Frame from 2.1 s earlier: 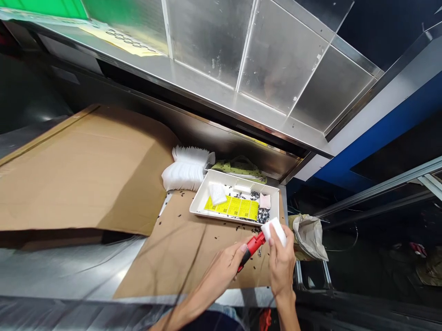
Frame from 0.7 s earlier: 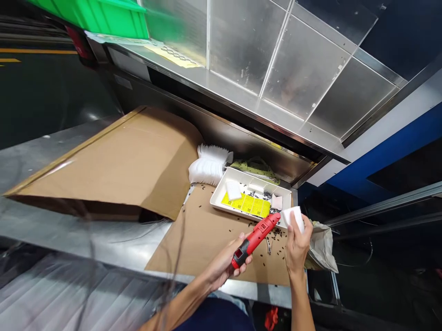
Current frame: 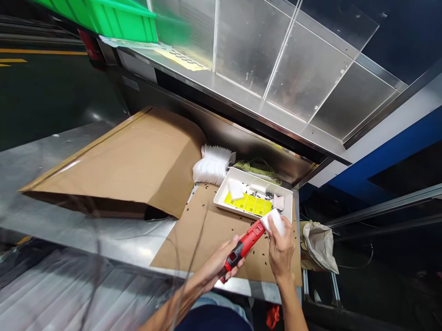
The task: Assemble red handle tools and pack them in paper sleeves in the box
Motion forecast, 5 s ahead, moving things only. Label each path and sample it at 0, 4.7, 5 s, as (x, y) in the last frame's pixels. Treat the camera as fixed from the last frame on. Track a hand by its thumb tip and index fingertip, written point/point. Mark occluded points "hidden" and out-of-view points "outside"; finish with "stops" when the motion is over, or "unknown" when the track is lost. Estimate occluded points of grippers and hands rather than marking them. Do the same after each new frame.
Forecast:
white sponge pad: (274, 222) (264, 208) (264, 208)

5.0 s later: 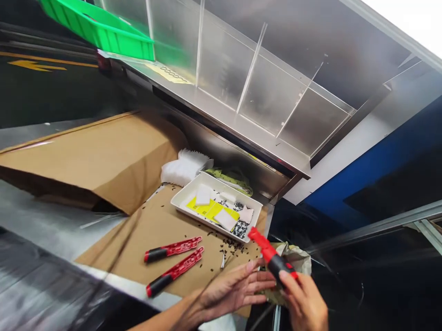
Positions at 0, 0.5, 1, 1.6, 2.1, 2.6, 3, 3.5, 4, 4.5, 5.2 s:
red and black tool handle: (274, 258) (150, 259) (151, 261) (167, 249) (173, 255) (188, 226) (184, 228) (193, 230) (194, 230) (185, 219) (196, 240)
left hand: (253, 266)/(272, 266) (164, 273)/(188, 248) (171, 278)/(187, 250) (185, 265)/(199, 243) (192, 267)/(205, 249) (191, 227)/(209, 219) (195, 235)/(213, 227) (198, 236)/(216, 227) (196, 232)/(214, 221) (189, 211)/(201, 213) (202, 229)/(213, 229)
right hand: (289, 293)/(285, 279) (188, 284)/(189, 280) (180, 270)/(181, 266) (192, 255)/(191, 254) (200, 249)/(197, 250) (215, 252)/(210, 261) (202, 247)/(202, 241) (200, 253)/(199, 255) (218, 264)/(215, 256) (227, 262)/(228, 263) (227, 271)/(236, 260)

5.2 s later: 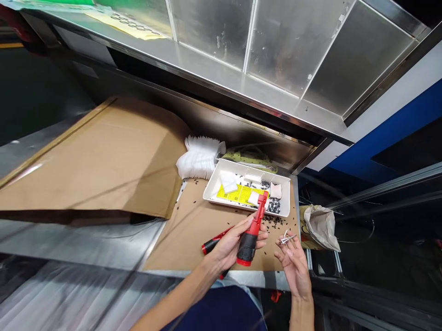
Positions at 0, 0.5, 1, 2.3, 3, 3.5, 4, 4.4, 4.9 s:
red and black tool handle: (253, 230) (262, 238) (264, 240) (267, 246) (269, 251) (269, 251) (270, 249) stops
metal nail clipper: (286, 239) (297, 260) (285, 282) (269, 289) (275, 294) (273, 292) (286, 297) (273, 292) (298, 300)
left hand: (256, 219)/(263, 215) (263, 238)/(270, 217) (264, 237)/(272, 218) (269, 247)/(276, 224) (269, 245)/(280, 231) (270, 247)/(278, 229) (271, 243)/(282, 228) stops
right hand: (288, 247)/(288, 235) (305, 252)/(293, 248) (284, 288)/(292, 269) (271, 297)/(280, 297) (274, 301)/(285, 303) (272, 298)/(283, 303) (288, 302)/(302, 314) (276, 293)/(286, 306) (292, 304)/(305, 320)

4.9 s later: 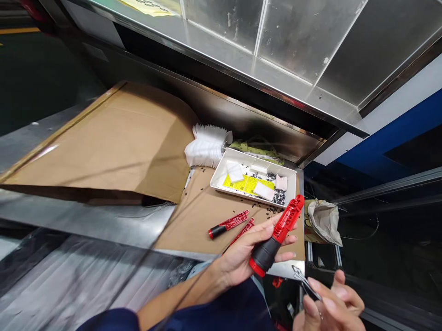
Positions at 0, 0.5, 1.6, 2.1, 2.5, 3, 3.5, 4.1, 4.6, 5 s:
red and black tool handle: (278, 234) (277, 234) (272, 226) (226, 209) (234, 208) (256, 213) (261, 220) (265, 220) stops
white sponge pad: (264, 191) (264, 191) (264, 191) (264, 191) (258, 185) (283, 182) (280, 205) (293, 197) (296, 202) (284, 213)
metal nail clipper: (305, 283) (281, 272) (279, 254) (266, 219) (264, 221) (264, 221) hidden hidden hidden hidden
left hand: (278, 229)/(288, 216) (278, 228)/(287, 215) (273, 219)/(280, 207) (228, 209)/(229, 202) (231, 205)/(236, 201) (250, 202)/(262, 210) (250, 201)/(269, 216) (251, 206)/(270, 215) (264, 220)/(273, 222) (272, 231)/(273, 222)
right hand: (297, 287)/(309, 303) (279, 277)/(287, 284) (284, 265)/(292, 270) (268, 223)/(267, 215) (262, 190)/(261, 185) (275, 208)/(271, 192) (276, 223)/(273, 206) (282, 220)/(278, 204) (286, 223)/(281, 208) (289, 216)/(287, 199)

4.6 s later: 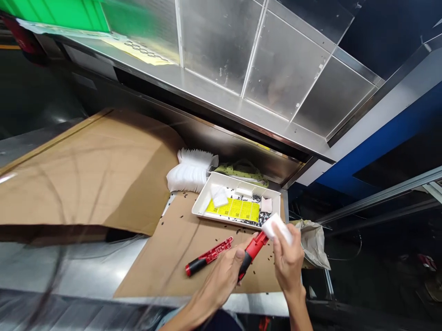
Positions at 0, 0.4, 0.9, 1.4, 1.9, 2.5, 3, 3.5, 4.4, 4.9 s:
red and black tool handle: (253, 250) (252, 249) (250, 255) (250, 257) (259, 263) (255, 261) (251, 254) (252, 245) (248, 248) (245, 249)
white sponge pad: (277, 229) (267, 241) (281, 235) (283, 237) (288, 226) (285, 228) (282, 220) (284, 217) (278, 223) (280, 216)
left hand: (248, 250)/(258, 251) (256, 261)/(258, 251) (253, 241)/(262, 248) (252, 238)/(251, 265) (258, 248)/(267, 252) (255, 247)/(263, 251) (249, 241)/(246, 255) (245, 237)/(257, 246) (240, 237)/(254, 236) (234, 243)/(248, 242)
right hand: (270, 250)/(265, 235) (273, 243)/(271, 225) (282, 243)/(280, 227) (283, 241)/(282, 226) (283, 243)/(279, 228) (280, 246)/(275, 230) (284, 230)/(279, 215) (276, 240)/(275, 223) (277, 238)/(274, 222) (282, 226)/(279, 213)

